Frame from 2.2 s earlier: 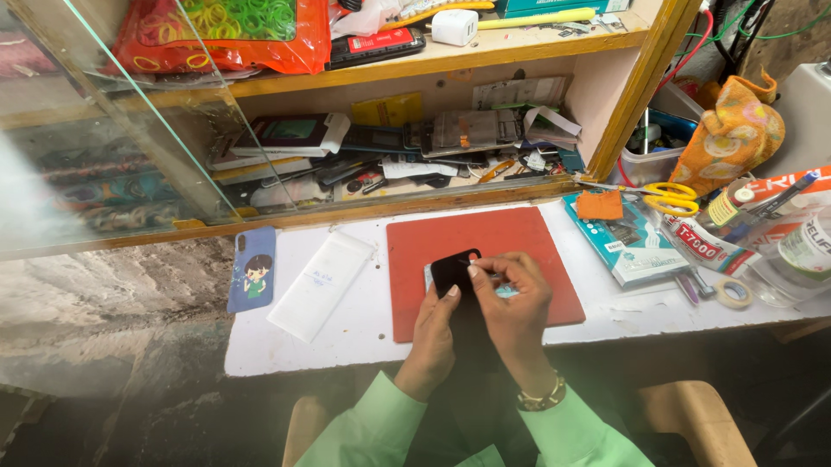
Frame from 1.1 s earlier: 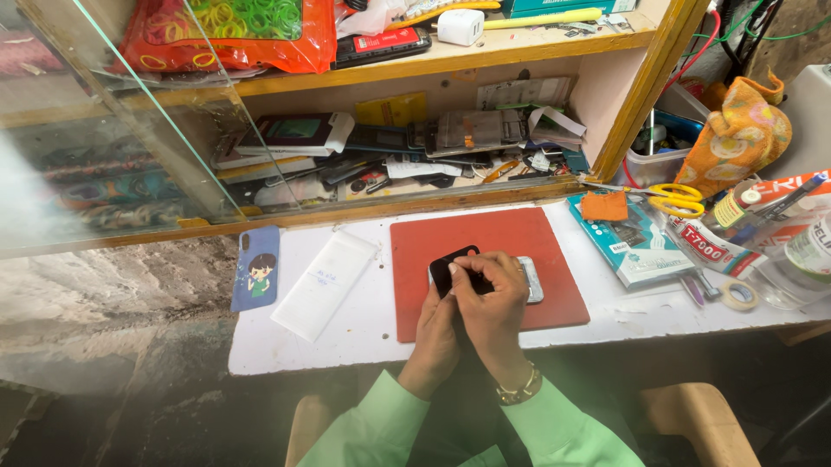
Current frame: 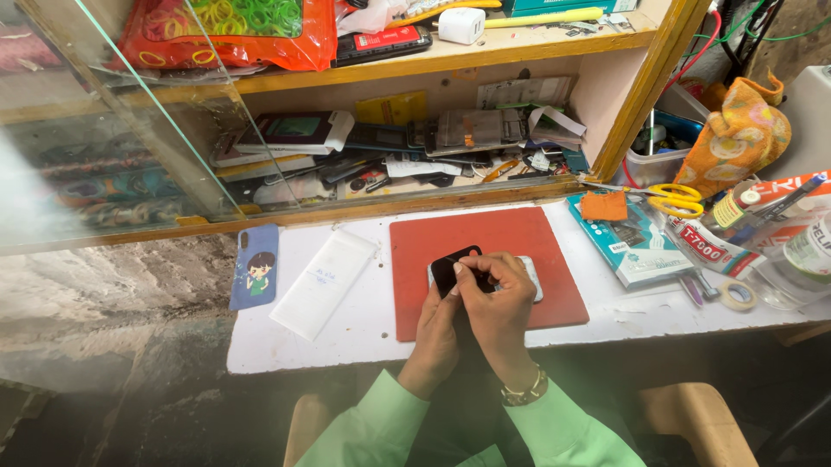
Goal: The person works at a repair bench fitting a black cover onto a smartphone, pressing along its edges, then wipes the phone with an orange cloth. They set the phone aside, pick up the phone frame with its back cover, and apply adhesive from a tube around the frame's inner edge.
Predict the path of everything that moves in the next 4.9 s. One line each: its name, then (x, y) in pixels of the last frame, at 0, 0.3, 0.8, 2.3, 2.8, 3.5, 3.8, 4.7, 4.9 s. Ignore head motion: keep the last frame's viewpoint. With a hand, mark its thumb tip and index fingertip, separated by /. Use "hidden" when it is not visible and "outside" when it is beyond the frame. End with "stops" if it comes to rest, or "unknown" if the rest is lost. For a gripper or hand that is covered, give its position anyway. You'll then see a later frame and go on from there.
right hand: (459, 266)/(464, 261) (457, 265)/(462, 261) (464, 264)/(468, 260) (480, 259)/(483, 256) stops

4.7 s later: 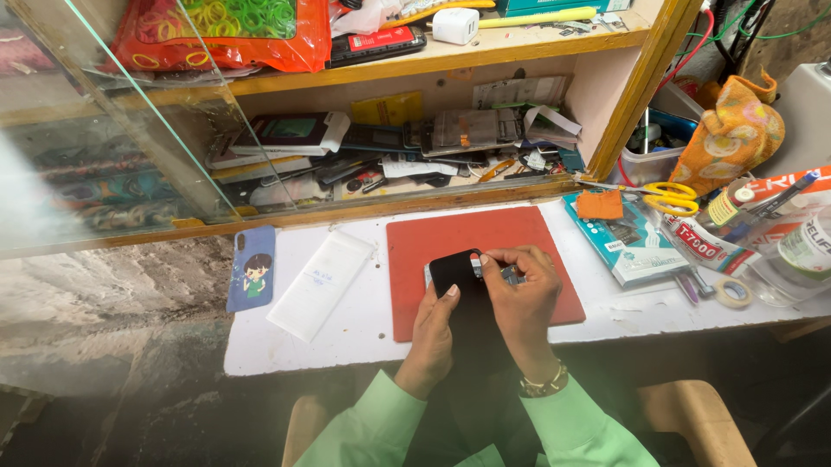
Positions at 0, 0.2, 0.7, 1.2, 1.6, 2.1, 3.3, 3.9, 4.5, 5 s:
black phone back cover: (469, 302) (468, 302) (468, 302) (469, 302) (469, 301) (470, 302) (470, 301) (461, 290) (485, 279) (491, 281)
small metal blade: (480, 254) (476, 255) (478, 254) (481, 252) (481, 253) (485, 255) (485, 253) (491, 300) (496, 257) (444, 264)
left hand: (454, 289)/(462, 266) (453, 289)/(461, 267) (453, 288)/(459, 265) (454, 289)/(462, 266) (454, 289)/(462, 266) (454, 289)/(463, 265) (454, 289)/(462, 264) (438, 276)/(446, 254) (452, 286)/(457, 274) (457, 285)/(462, 275)
right hand: (485, 259)/(490, 255) (479, 258)/(486, 256) (481, 257)/(489, 255) (486, 255)/(492, 252) (486, 258)/(490, 255) (492, 259)/(496, 256) (490, 256)/(495, 253) (503, 306)/(500, 299) (502, 259)/(506, 254) (454, 266)/(456, 262)

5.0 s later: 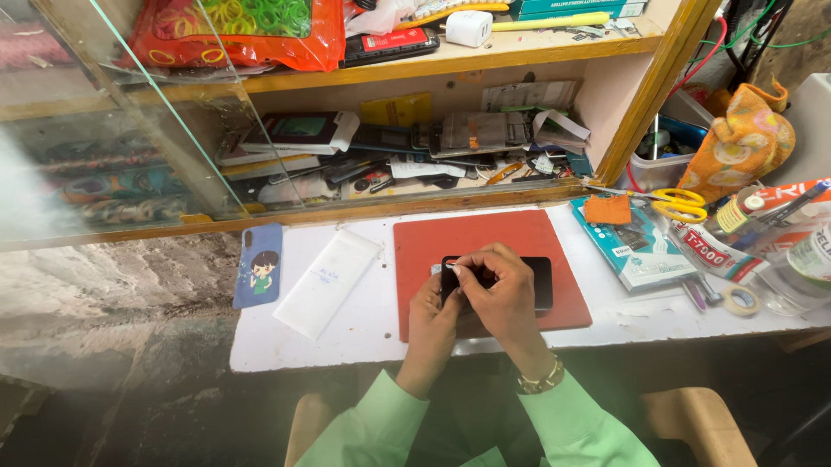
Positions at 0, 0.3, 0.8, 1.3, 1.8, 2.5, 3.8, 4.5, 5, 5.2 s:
small metal blade: (449, 266) (457, 259) (456, 263) (458, 261) (458, 260) (452, 261) (458, 261) (465, 261) stops
right hand: (459, 268)/(462, 264) (463, 262)/(466, 258) (464, 265)/(466, 261) (465, 263)/(468, 260) (464, 263)/(468, 260) (460, 264)/(465, 261) (464, 267)/(469, 262) (470, 263)/(474, 260) stops

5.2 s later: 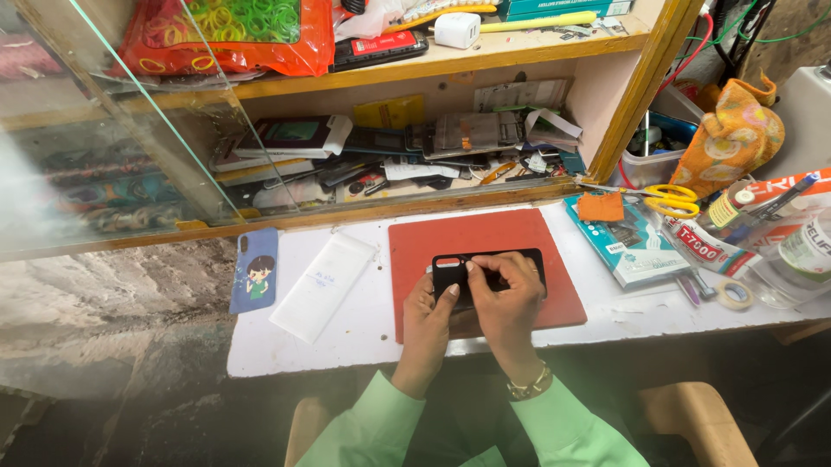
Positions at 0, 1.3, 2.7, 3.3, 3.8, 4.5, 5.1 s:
small metal blade: (465, 261) (475, 260) (491, 258) (481, 259) (483, 259) (500, 256) (498, 257)
right hand: (472, 265)/(476, 262) (479, 263)/(484, 260) (495, 264)/(499, 261) (487, 263)/(491, 260) (489, 263)/(494, 261) (503, 260)/(508, 256) (503, 262)/(508, 259)

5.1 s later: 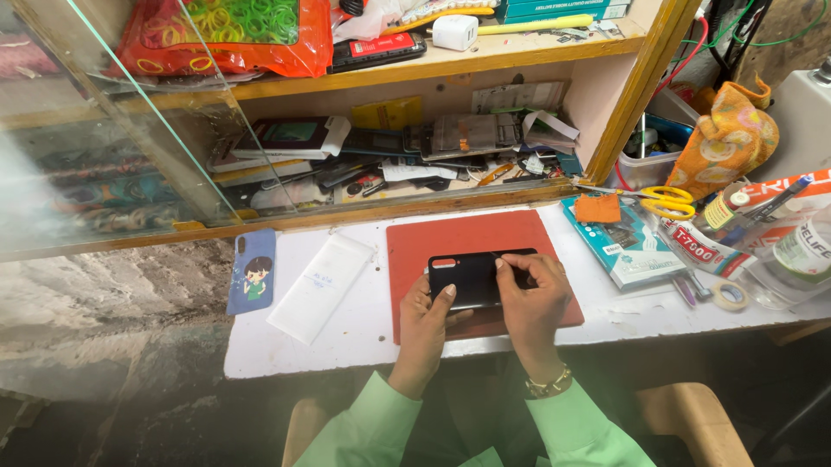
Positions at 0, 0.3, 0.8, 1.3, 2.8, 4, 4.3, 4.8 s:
small metal blade: (496, 258) (506, 256) (509, 258) (511, 258) (514, 256) (531, 255) (527, 255) (535, 255)
right hand: (501, 263)/(506, 260) (509, 261)/(513, 257) (511, 262)/(515, 258) (513, 262)/(519, 258) (519, 261)/(526, 258) (534, 259)/(540, 257) (531, 258)/(537, 256) (539, 258)/(543, 256)

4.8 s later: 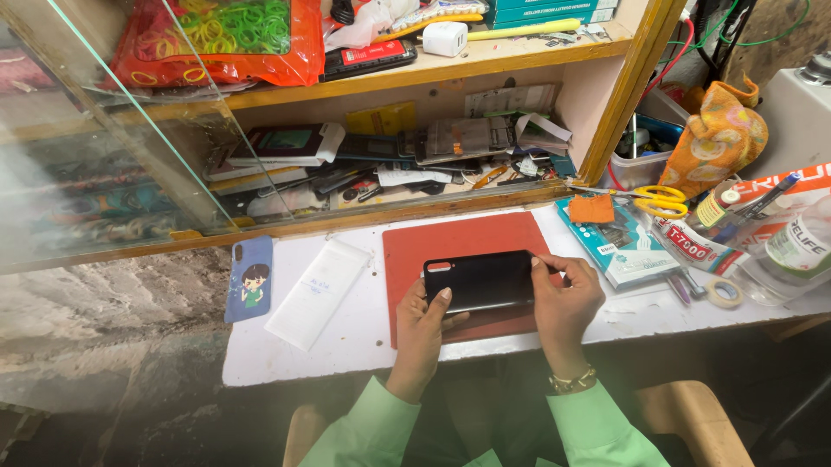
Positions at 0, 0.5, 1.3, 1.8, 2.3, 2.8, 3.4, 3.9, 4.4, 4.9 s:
black phone back cover: (478, 280) (480, 281) (481, 274) (497, 317) (481, 335) stops
small metal blade: (531, 257) (534, 258) (522, 266) (517, 273) (485, 286) (467, 281) stops
left hand: (447, 288)/(451, 275) (446, 289)/(451, 277) (445, 294)/(446, 276) (449, 302)/(523, 318) (441, 290)/(512, 316) (445, 292)/(490, 294) (446, 291)/(494, 295) (447, 292)/(498, 298) (448, 293)/(493, 294) (446, 295)/(481, 290)
right hand: (535, 260)/(539, 257) (539, 259)/(543, 256) (531, 276)/(535, 267) (529, 277)/(528, 270) (496, 291)/(495, 285) (475, 287)/(478, 281) (477, 286)/(479, 280) stops

